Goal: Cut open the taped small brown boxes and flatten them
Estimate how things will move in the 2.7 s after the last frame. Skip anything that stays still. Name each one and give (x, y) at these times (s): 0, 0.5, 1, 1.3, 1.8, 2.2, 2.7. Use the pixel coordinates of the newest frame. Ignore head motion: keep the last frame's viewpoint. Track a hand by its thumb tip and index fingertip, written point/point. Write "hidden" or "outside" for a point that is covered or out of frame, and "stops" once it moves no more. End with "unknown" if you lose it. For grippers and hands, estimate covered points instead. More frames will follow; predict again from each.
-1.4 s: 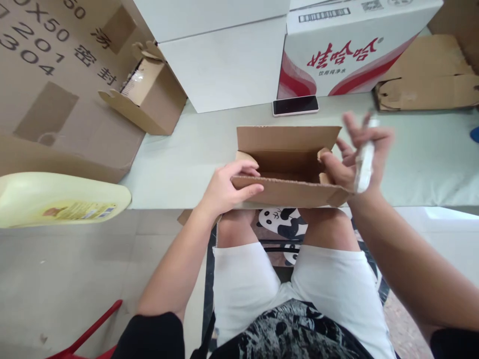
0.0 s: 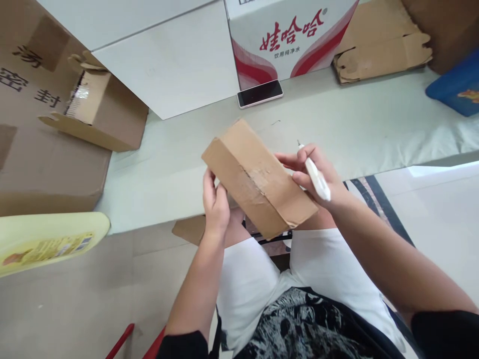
white utility knife: (315, 175) (341, 181) (292, 183) (308, 168) (283, 186) (355, 189) (301, 197)
small brown taped box: (258, 179) (261, 170) (255, 172) (257, 172) (254, 172) (254, 169) (225, 173)
left hand: (234, 177)/(226, 164) (255, 176)/(239, 151) (254, 177)/(240, 153) (254, 178)/(240, 153) (254, 178)/(240, 154) (236, 177)/(225, 155) (193, 201)/(207, 184)
right hand: (293, 173)/(303, 162) (297, 162)/(293, 156) (261, 177)/(263, 171) (272, 164)/(269, 161) (267, 180)/(262, 179) (335, 174)/(331, 180) (283, 190)/(288, 189)

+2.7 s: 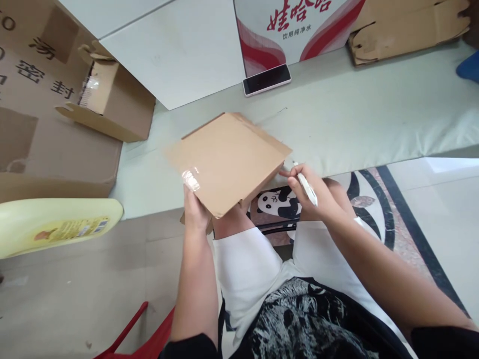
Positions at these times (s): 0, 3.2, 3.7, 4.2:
white utility knife: (305, 185) (360, 205) (397, 198) (464, 198)
small brown taped box: (228, 163) (277, 226) (276, 201) (317, 158)
right hand: (286, 178)/(291, 178) (337, 212)/(331, 197) (369, 202)/(337, 183) (404, 174)/(395, 188)

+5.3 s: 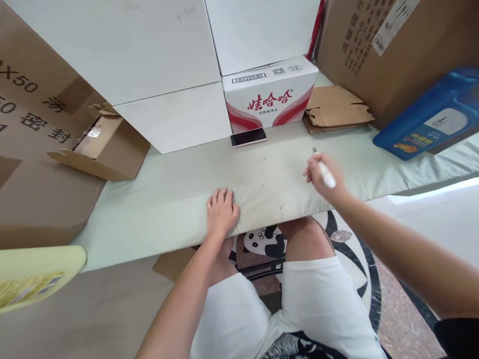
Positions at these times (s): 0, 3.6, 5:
white utility knife: (324, 172) (326, 209) (315, 208)
small brown taped box: (107, 147) (269, 206) (257, 198)
left hand: (233, 203)/(233, 192) (244, 212)/(231, 170) (264, 210)/(270, 203)
right hand: (309, 154)/(312, 162) (297, 220)/(313, 207) (285, 190)/(285, 189)

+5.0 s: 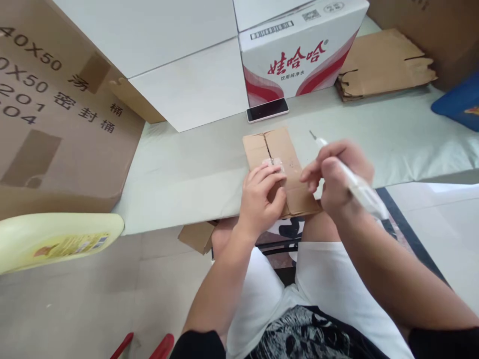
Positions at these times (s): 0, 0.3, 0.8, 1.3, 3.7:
white utility knife: (352, 179) (333, 165) (307, 174) (387, 184) (322, 207)
small brown taped box: (278, 170) (276, 172) (271, 169) (277, 174) (248, 211)
left hand: (284, 186)/(290, 178) (280, 190)/(291, 193) (280, 192)/(288, 200) (304, 215)/(288, 189) unknown
right hand: (316, 158)/(312, 160) (294, 152)/(290, 157) (283, 173)/(283, 172) (335, 164)/(343, 161) (304, 194)/(322, 191)

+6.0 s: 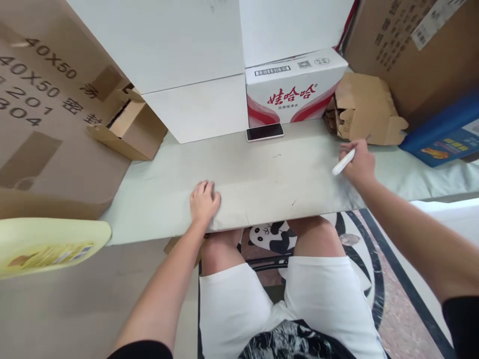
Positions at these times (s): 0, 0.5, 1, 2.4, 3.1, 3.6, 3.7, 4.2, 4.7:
white utility knife: (347, 159) (356, 134) (341, 125) (253, 197) (260, 200) (288, 191) (287, 189) (287, 206) (302, 203)
small brown taped box: (368, 108) (368, 103) (356, 99) (337, 107) (337, 107) (337, 107) (337, 107) hidden hidden
small brown box with rounded tabs: (132, 130) (132, 130) (132, 130) (139, 149) (200, 178) (209, 170) (222, 172) (253, 193) (260, 198)
stack of flattened brown cardboard: (358, 120) (357, 116) (350, 110) (334, 118) (334, 118) (334, 118) (334, 118) hidden hidden
left hand: (217, 193)/(214, 183) (217, 194)/(214, 185) (217, 194)/(215, 185) (132, 145)/(124, 144) (204, 215)/(170, 197) (179, 206)/(173, 210) (184, 206)/(179, 207) (204, 206)/(202, 209) (227, 216)/(241, 206)
right hand: (344, 155)/(344, 149) (346, 144)/(348, 132) (333, 124)/(341, 127) (248, 193)/(247, 193) (254, 195)/(253, 190) (269, 188)/(271, 182) (271, 186)/(271, 179) (271, 205)/(282, 198) (278, 218)/(298, 194)

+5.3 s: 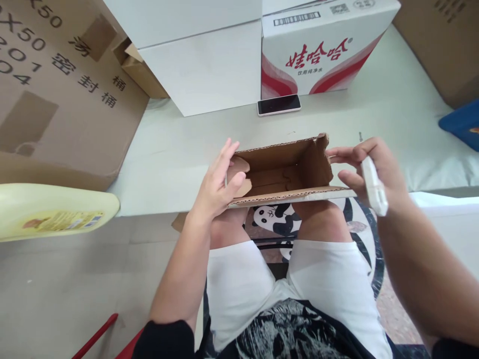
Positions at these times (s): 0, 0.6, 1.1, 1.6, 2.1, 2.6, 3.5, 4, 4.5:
white utility knife: (372, 179) (348, 190) (338, 182) (279, 203) (296, 191) (356, 161) (366, 149) (426, 138) (361, 123)
small brown box with rounded tabs: (281, 172) (278, 169) (277, 170) (222, 160) (254, 170) (286, 166) (299, 170) (312, 168) (316, 168)
left hand: (245, 173)/(241, 145) (238, 140)/(238, 148) (258, 200)/(260, 171) (214, 191)/(210, 182) (220, 191)/(230, 194) (262, 185)/(246, 154) (270, 183)/(262, 156) (270, 182)/(264, 160) (273, 180)/(267, 162)
right hand: (334, 173)/(356, 162) (313, 186)/(337, 175) (314, 174)/(330, 167) (254, 202)/(270, 187) (285, 190)/(288, 185) (314, 145)/(299, 155) (317, 165)/(320, 168) (357, 153)/(359, 157) (352, 137)/(359, 132)

